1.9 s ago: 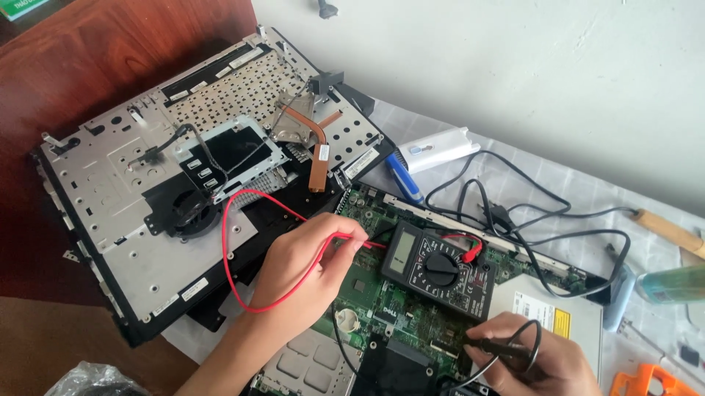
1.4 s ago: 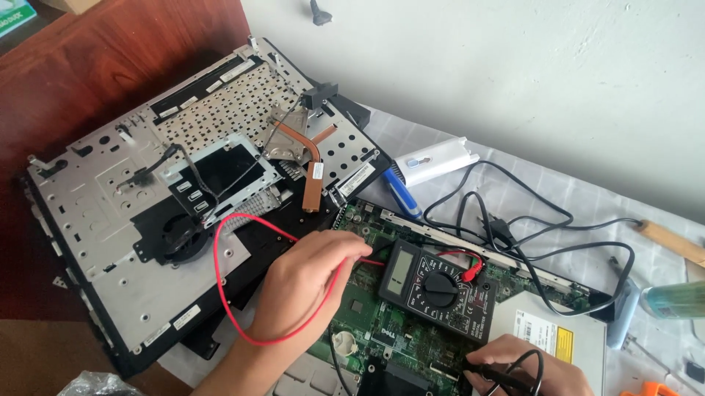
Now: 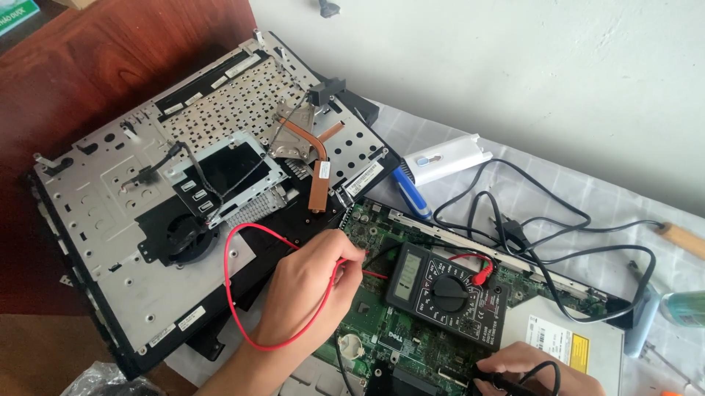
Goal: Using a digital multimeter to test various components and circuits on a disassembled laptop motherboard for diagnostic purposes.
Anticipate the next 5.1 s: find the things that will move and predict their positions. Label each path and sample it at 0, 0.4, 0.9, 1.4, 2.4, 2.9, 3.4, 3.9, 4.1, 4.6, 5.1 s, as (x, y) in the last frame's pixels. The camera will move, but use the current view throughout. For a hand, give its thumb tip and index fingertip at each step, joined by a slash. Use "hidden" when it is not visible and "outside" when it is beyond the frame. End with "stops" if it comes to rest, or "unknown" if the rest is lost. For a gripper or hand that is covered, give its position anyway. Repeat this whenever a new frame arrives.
red multimeter test probe: (339, 263) (339, 263) (341, 264) (343, 265) (360, 292) (359, 293) (356, 295) (365, 256) (366, 243) stops
left hand: (355, 259)/(352, 267) (355, 259)/(352, 267) (353, 264)/(354, 267) (353, 268)/(355, 269) (350, 278)/(362, 285) (350, 279)/(361, 285) (349, 277)/(359, 286) (370, 257)/(373, 261) (370, 245)/(376, 246) (370, 246)/(375, 249) (371, 250)/(374, 254)
right hand: outside/(485, 361) outside/(480, 360) outside/(483, 361) (484, 395)/(475, 368) (481, 392)/(471, 370) (488, 392)/(475, 367) stops

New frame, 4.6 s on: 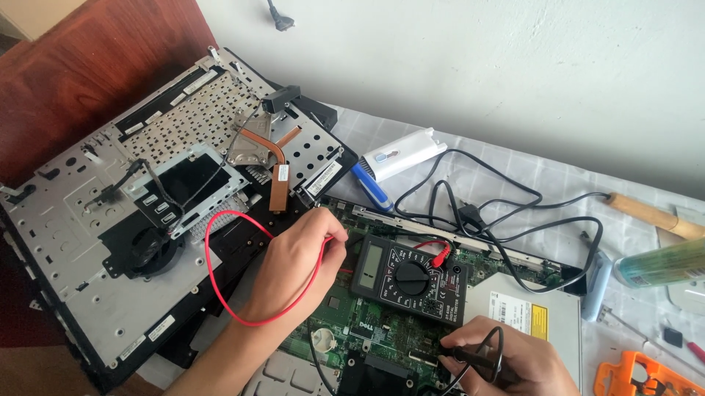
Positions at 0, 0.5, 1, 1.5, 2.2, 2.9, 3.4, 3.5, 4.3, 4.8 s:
red multimeter test probe: (327, 241) (327, 242) (326, 245) (327, 246) (327, 249) (326, 251) (326, 250) (322, 248) (324, 332) (350, 394)
black multimeter test probe: (473, 359) (473, 359) (473, 358) (473, 359) (473, 359) (472, 360) (474, 356) (476, 355) (474, 346) (471, 342)
left hand: (333, 242)/(336, 244) (334, 245)/(335, 248) (334, 246)/(336, 248) (333, 248)/(335, 249) (332, 251)/(334, 252) (333, 254)/(335, 253) (334, 254)/(334, 253) (336, 248)/(333, 254) (328, 330)/(328, 306) outside/(368, 389)

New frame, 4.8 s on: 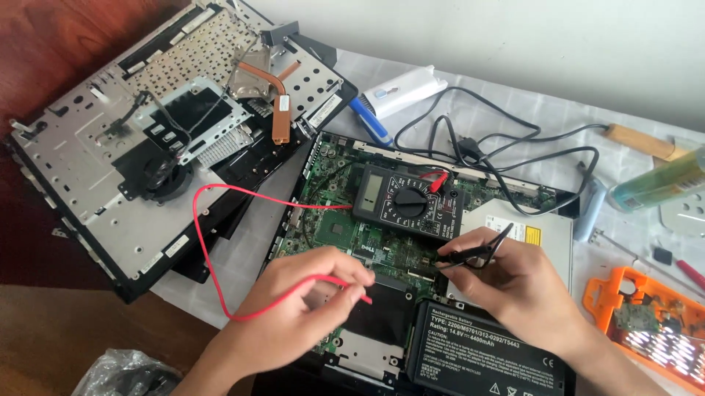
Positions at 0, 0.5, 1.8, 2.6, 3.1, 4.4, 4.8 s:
red multimeter test probe: (350, 288) (346, 264) stops
left hand: (357, 289)/(367, 286) (351, 267)/(357, 266) (345, 269)/(358, 263) (346, 269)/(359, 263) (344, 271)/(357, 265) (343, 273)/(352, 270) (342, 270)/(357, 264)

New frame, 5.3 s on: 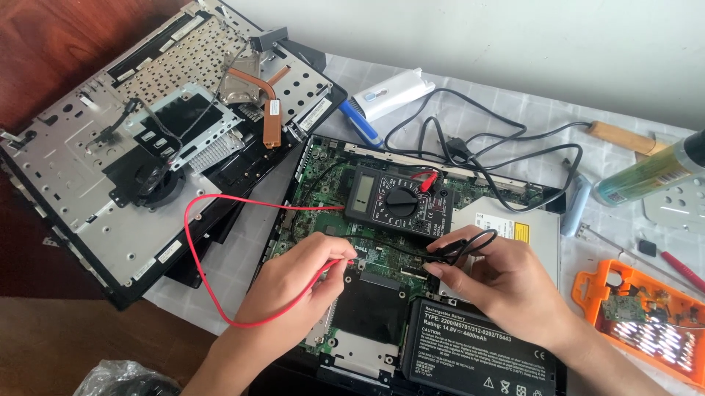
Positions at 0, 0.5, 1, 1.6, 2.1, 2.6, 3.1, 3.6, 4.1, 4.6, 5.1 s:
red multimeter test probe: (337, 262) (333, 264) (331, 265) (331, 263) (296, 233) (284, 235) (293, 238) (290, 227) (293, 228) (296, 231) (300, 234)
left hand: (340, 269)/(350, 260) (336, 270)/(342, 272) (333, 270)/(342, 269) (336, 269)/(341, 272) (297, 234)/(300, 233) (290, 237)/(295, 230) (299, 242)/(305, 233) (303, 237)/(304, 224) (304, 238)/(306, 227) (306, 239)/(309, 227) (307, 243)/(304, 228)

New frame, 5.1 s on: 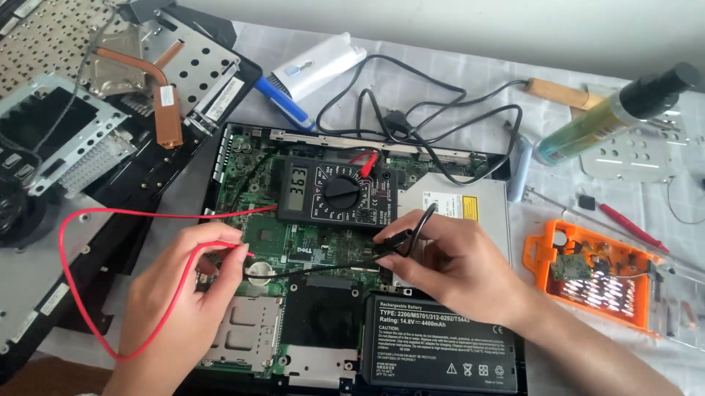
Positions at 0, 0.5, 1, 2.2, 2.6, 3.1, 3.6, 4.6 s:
left hand: (240, 255)/(233, 238) (243, 254)/(239, 241) (246, 262)/(237, 248) (239, 256)/(241, 248) (238, 255)/(241, 249) (253, 257)/(253, 265) stops

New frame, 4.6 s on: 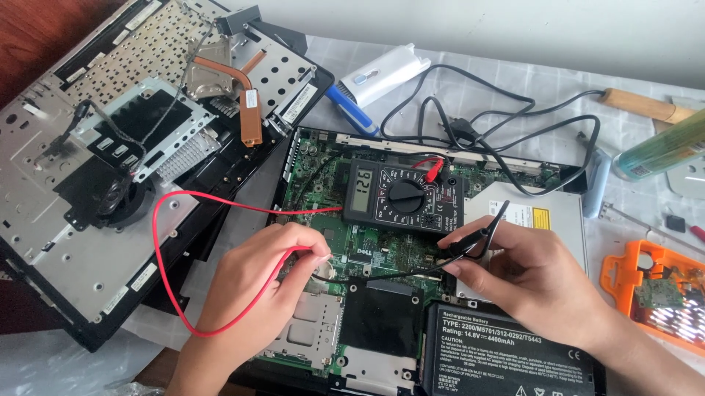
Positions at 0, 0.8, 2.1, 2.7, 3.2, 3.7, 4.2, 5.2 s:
red multimeter test probe: (303, 249) (244, 234) (254, 246) (253, 245) (253, 243) (255, 245) (245, 242) (242, 244)
black multimeter test probe: (466, 242) (482, 243) (486, 244) (481, 245) (481, 244) (481, 245) (480, 246) (487, 247)
left hand: (319, 252)/(319, 257) (254, 235)/(264, 230) (267, 246)/(270, 250) (267, 246)/(271, 254) (270, 247)/(271, 254) (269, 249)/(273, 252) (268, 245)/(273, 243) (260, 246)/(265, 246)
right hand: (451, 271)/(444, 254) (464, 270)/(456, 256) (467, 269)/(458, 257) (465, 268)/(458, 252) (464, 270)/(458, 255) (464, 270)/(457, 255) (464, 271)/(456, 252) (469, 269)/(459, 265)

